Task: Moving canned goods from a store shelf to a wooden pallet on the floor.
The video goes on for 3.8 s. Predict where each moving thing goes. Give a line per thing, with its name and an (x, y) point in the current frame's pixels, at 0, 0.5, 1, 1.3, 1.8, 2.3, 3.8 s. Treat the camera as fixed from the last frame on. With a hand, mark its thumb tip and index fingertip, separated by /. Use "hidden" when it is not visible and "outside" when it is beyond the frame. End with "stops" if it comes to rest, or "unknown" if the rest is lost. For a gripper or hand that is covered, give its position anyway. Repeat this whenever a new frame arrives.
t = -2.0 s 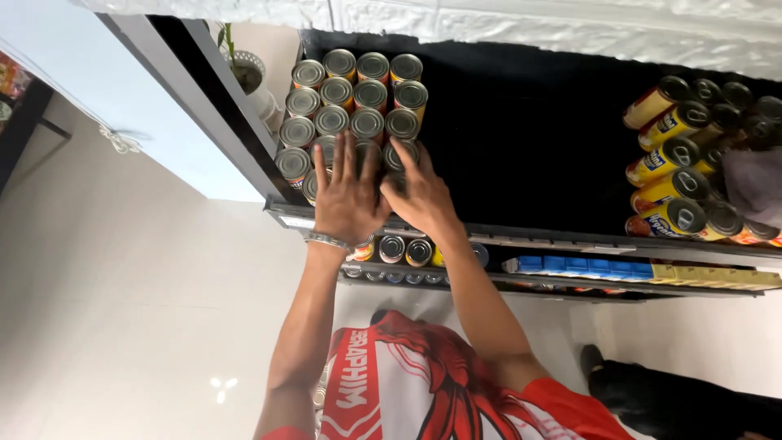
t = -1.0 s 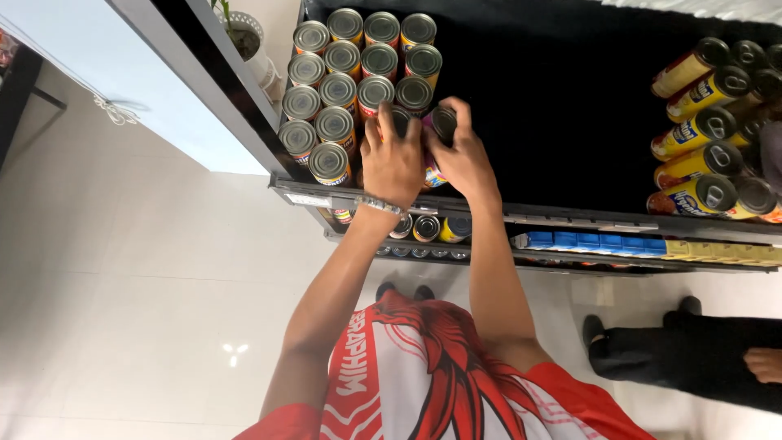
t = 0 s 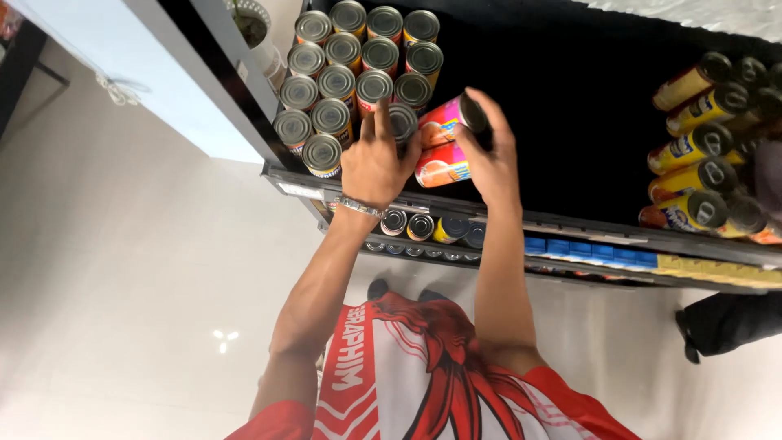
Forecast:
orange-labelled can: (397, 126) (339, 311) outside outside outside (292, 439) hidden
orange-labelled can: hidden (369, 345) outside outside outside hidden hidden
red and pink can: (451, 120) (407, 266) (343, 432) outside (316, 425) (309, 425) (276, 429)
red and pink can: (445, 165) (433, 301) outside outside outside (323, 438) (291, 439)
left hand: (416, 139)/(374, 97) (350, 313)/(304, 310) outside outside outside (301, 432)/outside (271, 430)/(273, 419)
right hand: (455, 128)/(467, 93) (424, 277)/(420, 209) (353, 435)/(334, 410) outside/(321, 432) (321, 433)/(315, 408) (314, 430)/(306, 407) outside

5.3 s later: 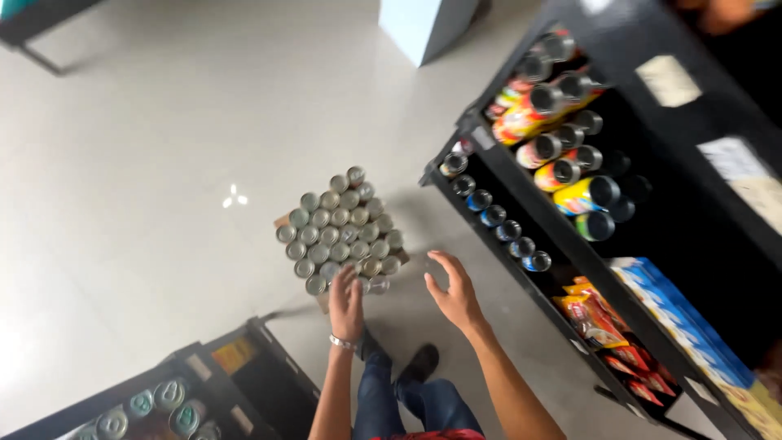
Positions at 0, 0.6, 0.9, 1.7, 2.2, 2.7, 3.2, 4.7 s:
left hand: (356, 282)/(350, 267) (645, 351)/(646, 308) (725, 348)/(740, 303) outside outside (772, 9)/outside (752, 13)/outside outside
right hand: (427, 277)/(431, 255) (714, 372)/(739, 351) outside outside outside outside outside (775, 7)/outside

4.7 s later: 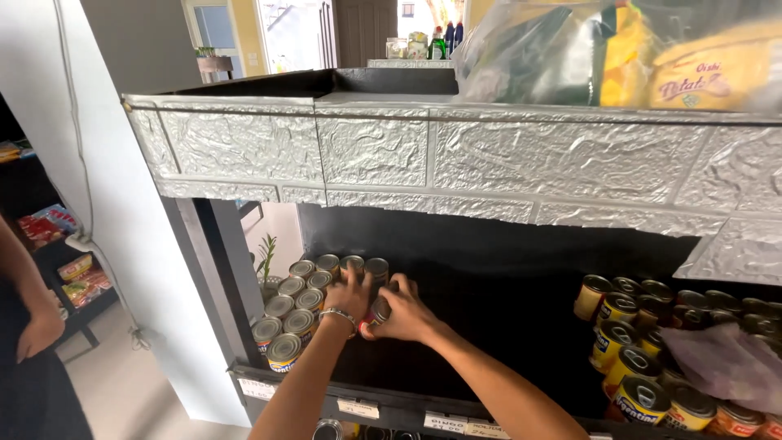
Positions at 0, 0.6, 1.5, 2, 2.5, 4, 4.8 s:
yellow-labelled can: hidden (375, 292) hidden hidden hidden outside outside
orange-labelled can: hidden (373, 352) outside outside outside outside outside
red and pink can: (376, 317) (416, 346) outside outside outside outside outside
orange-labelled can: hidden (419, 315) outside outside outside outside outside
left hand: (363, 289)/(366, 268) (389, 299)/(350, 269) outside unknown
right hand: (367, 335)/(377, 300) (410, 375)/(410, 324) outside outside outside outside outside

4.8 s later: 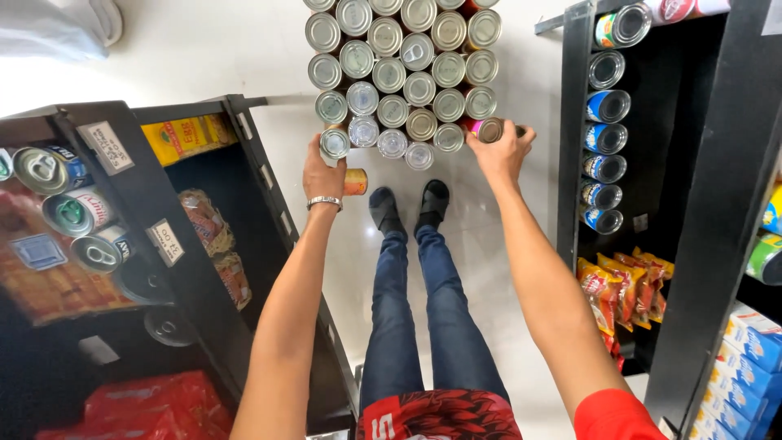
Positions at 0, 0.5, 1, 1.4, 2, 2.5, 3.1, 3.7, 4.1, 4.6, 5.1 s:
orange-labelled can: (353, 182) (357, 183) (362, 179) (369, 191) (387, 158) (374, 72) hidden hidden hidden hidden hidden
orange-labelled can: (513, 132) (512, 138) (508, 142) (509, 141) (508, 116) (425, 71) hidden hidden hidden hidden hidden
left hand: (345, 160)/(317, 135) (346, 154)/(317, 134) (348, 152)/(319, 134) (356, 164)/(324, 155) (374, 125)/(366, 132) (401, 73)/(401, 53) outside unknown
right hand: (470, 136)/(501, 122) (475, 124)/(495, 128) (481, 143)/(492, 127) (484, 143)/(495, 127) (504, 133)/(535, 98) (407, 104)/(423, 41) (675, 176)/outside unknown

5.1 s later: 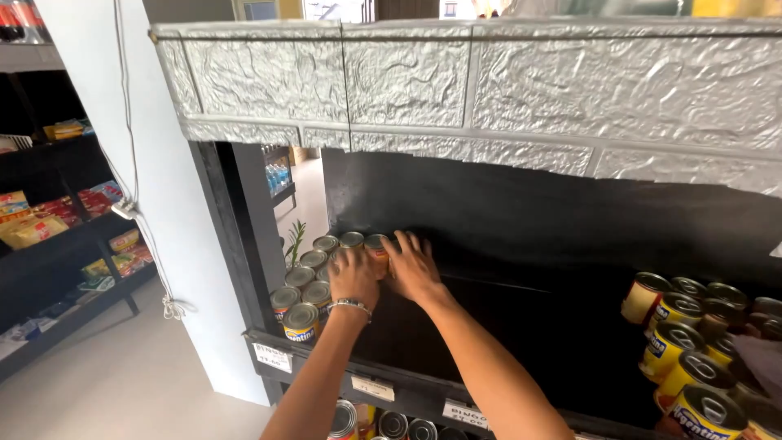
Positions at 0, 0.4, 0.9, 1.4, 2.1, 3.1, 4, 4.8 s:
yellow-labelled can: hidden hidden hidden hidden (352, 258) (290, 426) hidden outside
yellow can with blue logo: hidden hidden hidden hidden (392, 277) outside outside outside
orange-labelled can: (378, 253) (378, 253) hidden hidden (415, 300) outside outside outside
left hand: (372, 269)/(361, 250) (371, 264)/(349, 248) (381, 270)/(365, 246) (382, 269)/(362, 240) (368, 277)/(368, 252) (325, 437)/(250, 406) unknown
right hand: (386, 278)/(384, 237) (385, 275)/(382, 230) (383, 262)/(384, 239) (386, 270)/(383, 231) (387, 293)/(394, 266) outside/(365, 404) outside outside

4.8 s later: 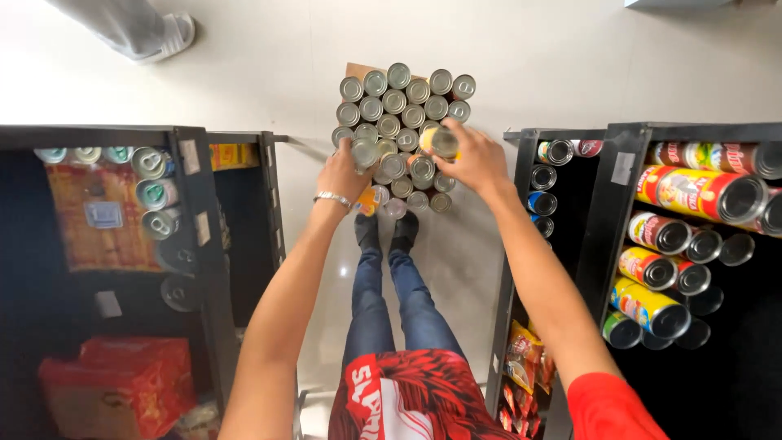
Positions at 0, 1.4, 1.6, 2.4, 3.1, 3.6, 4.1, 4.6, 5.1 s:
yellow-labelled can: (364, 153) (381, 133) (381, 133) (381, 133) hidden hidden hidden hidden hidden
yellow-orange can: (365, 199) (360, 159) (360, 157) (362, 155) hidden hidden hidden hidden hidden
yellow can with blue logo: (439, 143) (408, 127) (408, 127) (408, 127) hidden hidden hidden hidden hidden
orange-labelled can: (423, 166) (431, 146) (430, 143) (429, 140) hidden hidden hidden hidden hidden
left hand: (373, 169)/(349, 140) (352, 148)/(343, 145) (365, 160)/(356, 148) (347, 158)/(343, 153) (401, 267)/(387, 218) outside outside (635, 248)/(739, 137) outside
right hand: (433, 158)/(447, 121) (421, 153)/(436, 131) (416, 157)/(440, 128) (423, 158)/(450, 143) (526, 349)/(560, 322) outside outside (713, 363)/outside (700, 198)/(781, 162)

